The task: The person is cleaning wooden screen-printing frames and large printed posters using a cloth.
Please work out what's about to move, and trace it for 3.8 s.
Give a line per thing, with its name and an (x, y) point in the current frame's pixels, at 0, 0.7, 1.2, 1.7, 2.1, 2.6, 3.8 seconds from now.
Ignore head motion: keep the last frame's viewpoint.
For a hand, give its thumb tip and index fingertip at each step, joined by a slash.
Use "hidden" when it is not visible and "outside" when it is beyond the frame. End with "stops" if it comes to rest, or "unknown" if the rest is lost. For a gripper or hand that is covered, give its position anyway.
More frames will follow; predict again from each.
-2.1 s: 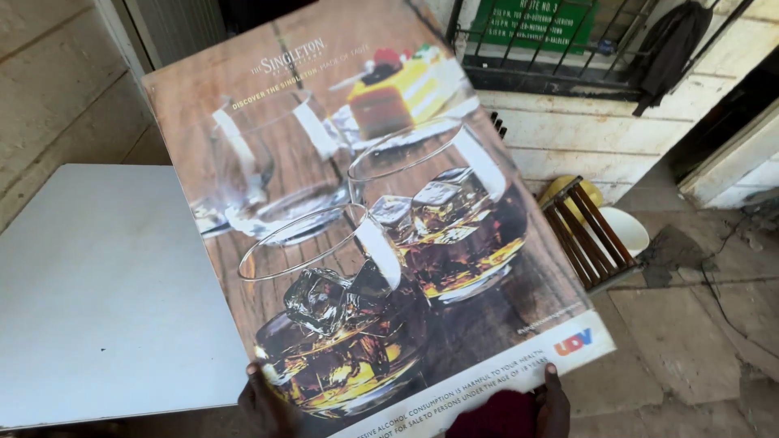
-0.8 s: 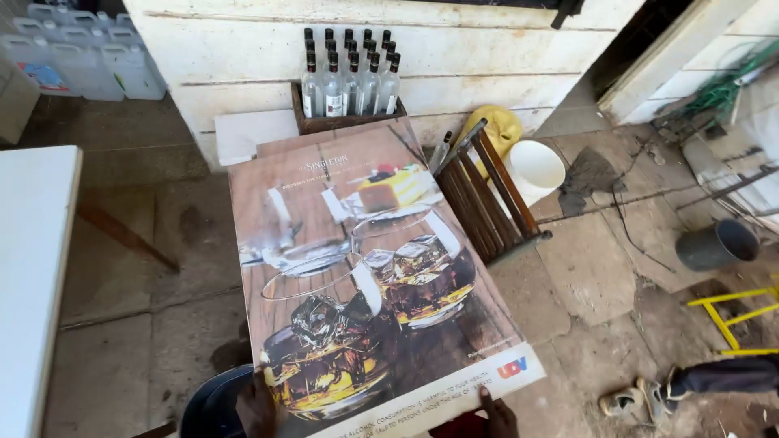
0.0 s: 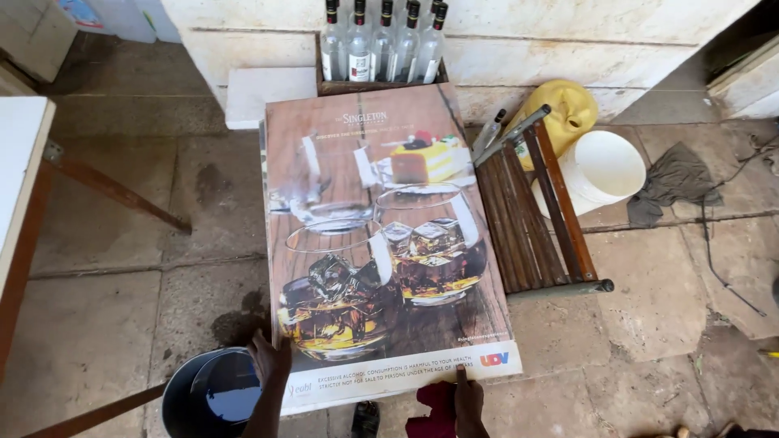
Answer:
whisky glasses and cake poster: (380, 231) (338, 240) (338, 240) (338, 240) (338, 240) (338, 240) hidden
maroon cloth: (433, 411) (340, 437) outside outside outside outside outside
left hand: (287, 337)/(265, 331) (324, 424)/(335, 421) outside outside outside outside outside
right hand: (459, 367)/(454, 378) (339, 408)/(330, 420) outside outside outside outside outside

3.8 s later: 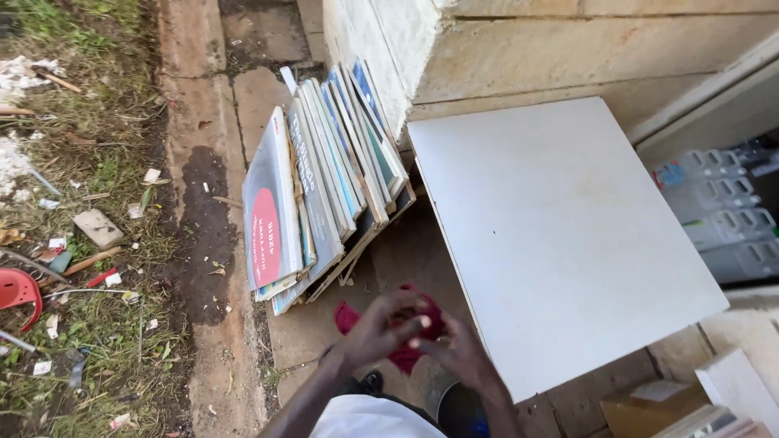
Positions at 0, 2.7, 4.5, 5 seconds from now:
maroon cloth: (396, 331) (417, 260) (514, 398) (570, 401)
red barrel Singleton Dufftown poster: (270, 204) (200, 165) hidden hidden
left hand: (428, 321)/(437, 319) (180, 185)/(171, 192) unknown
right hand: (411, 340)/(413, 308) (446, 249)/(435, 240) (519, 325)/(500, 316) (646, 364)/(641, 342)

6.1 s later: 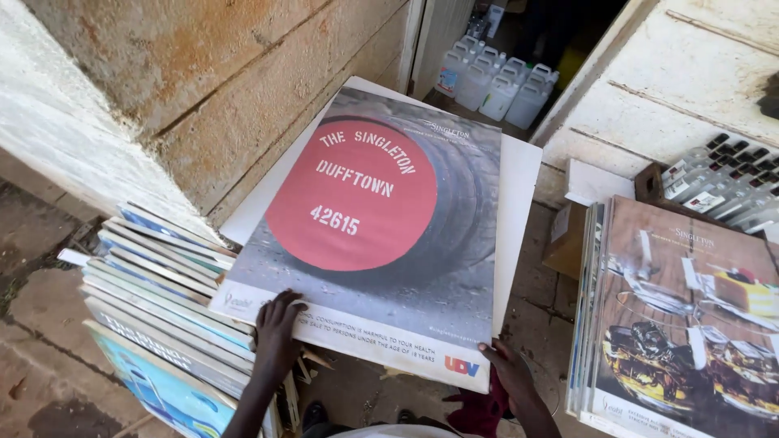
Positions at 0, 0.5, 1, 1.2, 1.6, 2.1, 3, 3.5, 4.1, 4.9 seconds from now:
maroon cloth: (480, 408) (479, 436) (426, 308) (424, 286) (406, 279) (365, 209) (347, 254) (318, 233) (317, 229) (378, 139)
red barrel Singleton Dufftown poster: (380, 219) (400, 215) (397, 200) (397, 200) (397, 200) (397, 200) (391, 199) (387, 197) (394, 198) (403, 203)
left hand: (297, 342)/(304, 309) (310, 337)/(321, 291) (407, 310)/(424, 286) (416, 278)/(419, 292) (405, 263)/(409, 257) (347, 215)/(341, 223) (246, 278)/(244, 271) (238, 280)/(249, 271) (239, 281)/(249, 271) (306, 193)/(290, 181)
right hand: (480, 343)/(478, 347) (476, 373)/(479, 365) (441, 273)/(428, 253) (442, 259)/(424, 265) (429, 244)/(429, 248) (393, 188)/(388, 189) (313, 242)/(324, 211) (286, 236)/(280, 212) (288, 255)/(281, 223) (368, 135)/(369, 124)

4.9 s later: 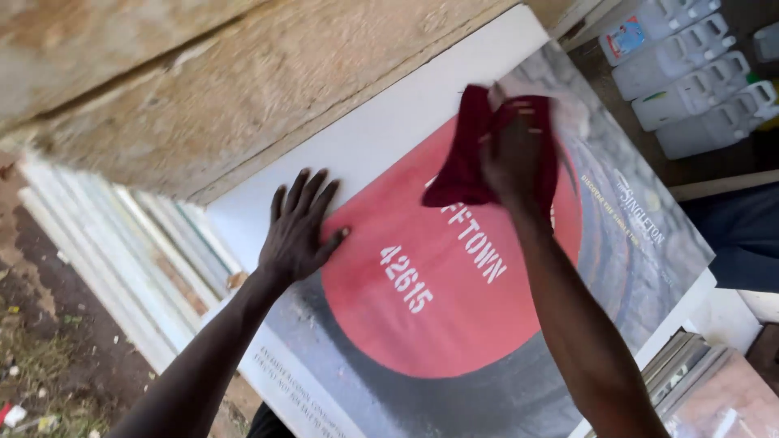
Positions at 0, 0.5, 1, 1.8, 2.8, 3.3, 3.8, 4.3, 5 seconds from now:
maroon cloth: (497, 152) (505, 119) (633, 213) (613, 189) (564, 257) (450, 326) (469, 331) (552, 273) (596, 313)
right hand: (486, 138)/(497, 122) (484, 98)/(498, 61) (658, 199)/(693, 203) (621, 174)/(657, 165) (536, 242)/(541, 240) (445, 305)/(456, 271) (443, 323)/(460, 297) (558, 249)/(586, 232) (602, 278)/(641, 272)

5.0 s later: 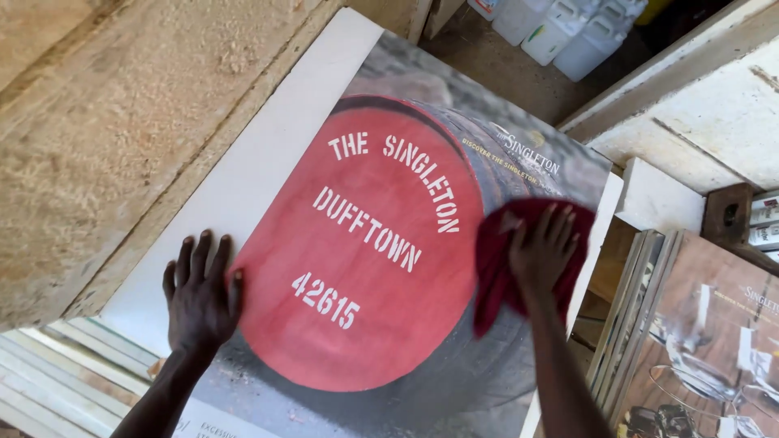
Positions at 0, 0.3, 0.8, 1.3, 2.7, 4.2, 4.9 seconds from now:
maroon cloth: (529, 259) (539, 172) (564, 190) (389, 420) outside outside (545, 268)
right hand: (522, 225)/(554, 206) (529, 136)/(561, 125) (565, 191)/(591, 173) (367, 420)/(385, 375) outside (463, 398)/(500, 381) (540, 238)/(565, 216)

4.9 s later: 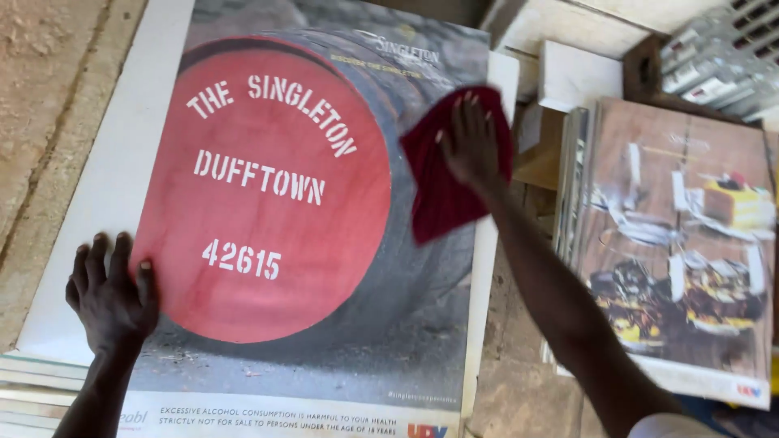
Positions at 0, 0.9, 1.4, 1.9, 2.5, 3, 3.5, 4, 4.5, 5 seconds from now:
maroon cloth: (456, 161) (346, 56) (280, 330) (408, 123) (409, 383) (353, 370) (308, 303) (417, 347) (389, 360) (346, 357)
left hand: (146, 264)/(123, 235) (145, 268)/(123, 237) (139, 260)/(130, 232) (136, 266)/(124, 239) (125, 271)/(118, 243) (123, 417)/(95, 386) (114, 418)/(94, 383) (124, 402)/(108, 365) (126, 403)/(104, 367) (122, 411)/(100, 373)
right hand: (441, 133)/(457, 103) (318, 40)/(330, 2) (260, 354)/(220, 337) (381, 131)/(391, 99) (392, 376)/(412, 335) (283, 382)/(305, 343) (293, 297)/(289, 270) (394, 351)/(412, 320) (356, 366)/(369, 330) (301, 364)/(315, 328)

